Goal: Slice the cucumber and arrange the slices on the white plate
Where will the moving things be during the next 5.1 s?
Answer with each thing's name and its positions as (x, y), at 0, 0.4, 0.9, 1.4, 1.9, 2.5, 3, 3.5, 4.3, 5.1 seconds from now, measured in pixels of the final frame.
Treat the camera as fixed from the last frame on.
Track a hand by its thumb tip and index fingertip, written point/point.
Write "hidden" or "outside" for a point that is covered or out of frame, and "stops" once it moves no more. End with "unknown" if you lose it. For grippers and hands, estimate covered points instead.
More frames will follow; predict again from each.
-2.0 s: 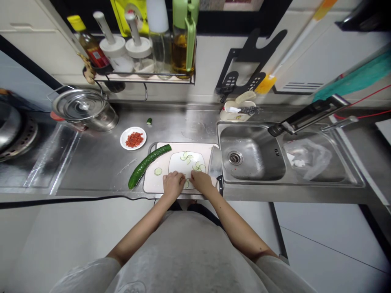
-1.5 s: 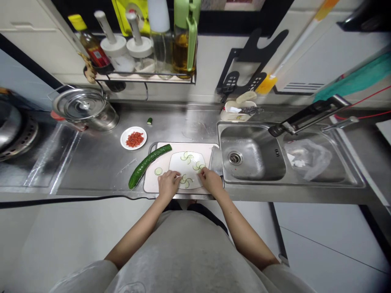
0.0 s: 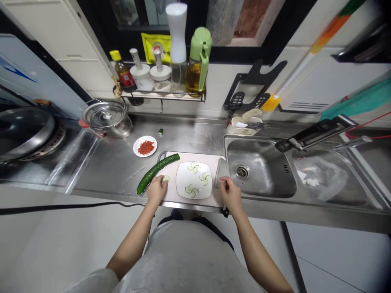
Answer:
thin round cucumber slices: (166, 178) (166, 180) (167, 178) (168, 179) (169, 181) (174, 179) (180, 178) stops
left hand: (166, 181)/(164, 177) (166, 181)/(165, 177) (166, 180)/(166, 177) (166, 180)/(167, 179) (168, 179)/(168, 179) (170, 174)/(174, 184) (180, 178)/(177, 178) (180, 176)/(178, 174) (179, 176)/(181, 173) (180, 176)/(182, 171)
right hand: (220, 181)/(219, 181) (215, 180)/(213, 181) (209, 179)/(208, 179) (203, 182)/(201, 181) (184, 185)/(182, 182) (179, 177)/(177, 179) (184, 179)/(183, 181) (184, 177)/(183, 180) (185, 178)/(184, 178) (184, 180)/(183, 179)

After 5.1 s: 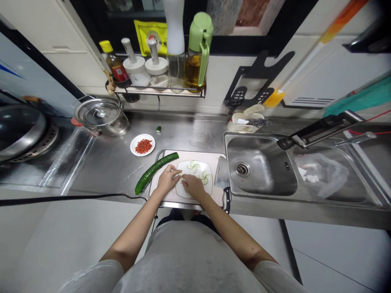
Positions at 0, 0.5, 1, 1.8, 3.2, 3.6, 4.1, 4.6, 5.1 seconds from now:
thin round cucumber slices: (180, 175) (181, 174) (181, 174) (166, 177) (175, 181) (182, 185) (182, 186) (183, 183) (183, 186)
left hand: (180, 176)/(182, 171) (179, 176)/(181, 170) (180, 176)/(181, 170) (165, 177)/(166, 174) (175, 180)/(173, 179) (186, 185)/(182, 184) (182, 183)/(182, 180) (186, 187)/(184, 181) (186, 187)/(181, 184)
right hand: (183, 180)/(183, 178) (183, 180)/(183, 178) (184, 181)/(184, 179) (216, 167)/(215, 165) (192, 180)/(191, 176) (184, 185)/(184, 188) (186, 185)/(184, 188) (187, 187)/(187, 191) (186, 187)/(188, 189)

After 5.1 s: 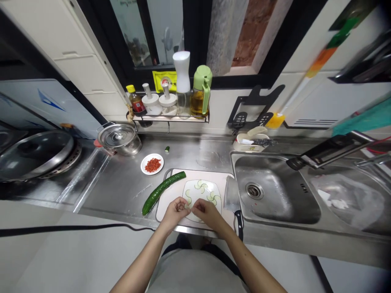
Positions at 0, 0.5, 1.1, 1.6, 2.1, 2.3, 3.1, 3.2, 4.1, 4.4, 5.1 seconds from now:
thin round cucumber slices: (189, 208) (188, 201) (187, 197) stops
left hand: (192, 209)/(187, 206) (186, 200)/(184, 199) (182, 198)/(183, 197) (183, 198)/(183, 195) (183, 197)/(184, 197) (186, 197)/(186, 197) stops
right hand: (193, 209)/(195, 211) (192, 197)/(193, 200) (190, 193)/(191, 195) (191, 193)/(193, 195) (194, 195)/(194, 197) (195, 195)/(194, 197) (191, 197)/(192, 199) (190, 197)/(192, 199) (192, 197)/(193, 200) (194, 196)/(195, 198) (191, 193)/(193, 195)

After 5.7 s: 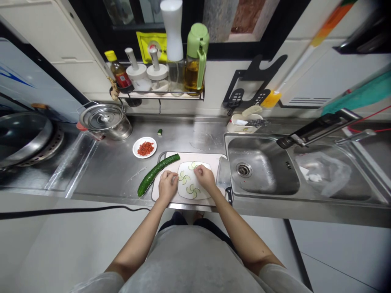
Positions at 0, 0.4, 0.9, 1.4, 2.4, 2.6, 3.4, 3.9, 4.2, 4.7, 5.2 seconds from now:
red goji berry: hidden hidden hidden hidden hidden (157, 145) (188, 160) (199, 161) (196, 164) stops
left hand: (177, 177)/(178, 176) (172, 181)/(173, 179) (152, 176)/(153, 175) (133, 161)/(133, 160) (148, 145)/(149, 146) (158, 145)/(158, 146) (187, 161)/(187, 161) (178, 164)/(179, 161) (173, 169)/(174, 166) (171, 172)/(172, 169) (170, 172)/(170, 169)
right hand: (196, 169)/(196, 172) (231, 176)/(230, 178) (241, 179)/(240, 180) (239, 175)/(239, 176) (233, 172)/(234, 174) (220, 168)/(220, 169) (190, 161)/(189, 163) (201, 160)/(200, 162) (197, 165)/(197, 167) stops

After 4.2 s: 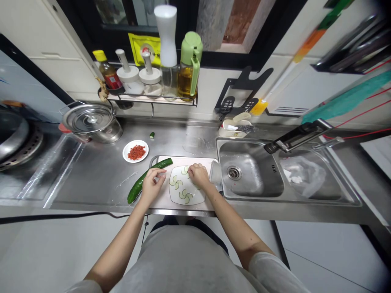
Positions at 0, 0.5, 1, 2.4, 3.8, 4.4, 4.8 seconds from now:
red goji berry: hidden hidden hidden hidden hidden (156, 151) (187, 165)
left hand: (165, 175)/(166, 172) (163, 177)/(164, 174) (162, 178)/(162, 175) (137, 151)/(139, 148) (135, 151)/(136, 151) (157, 149)/(157, 151) (188, 166)/(188, 166)
right hand: (190, 170)/(190, 172) (189, 171)/(189, 172) (189, 171)/(189, 172) (215, 178)/(215, 179) (211, 177)/(211, 177) (201, 172)/(199, 172) (189, 166)/(187, 167)

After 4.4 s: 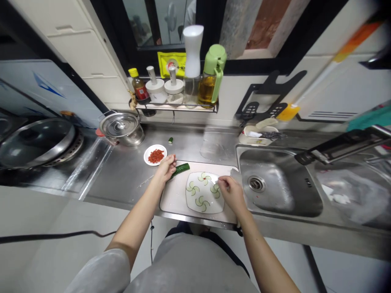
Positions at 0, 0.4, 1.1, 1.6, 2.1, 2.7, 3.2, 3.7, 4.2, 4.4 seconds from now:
red goji berry: (175, 156) (206, 172) (224, 181) (217, 190) stops
left hand: (175, 155)/(175, 156) (207, 173)/(206, 173) (195, 176)/(196, 177) (180, 177)/(181, 177) (179, 177)/(180, 177) (178, 177)/(179, 178) (178, 178)/(178, 178) (176, 179)/(177, 179) stops
right hand: (220, 180)/(218, 181) (208, 173)/(206, 174) (225, 181)/(224, 183) (218, 189)/(218, 192) stops

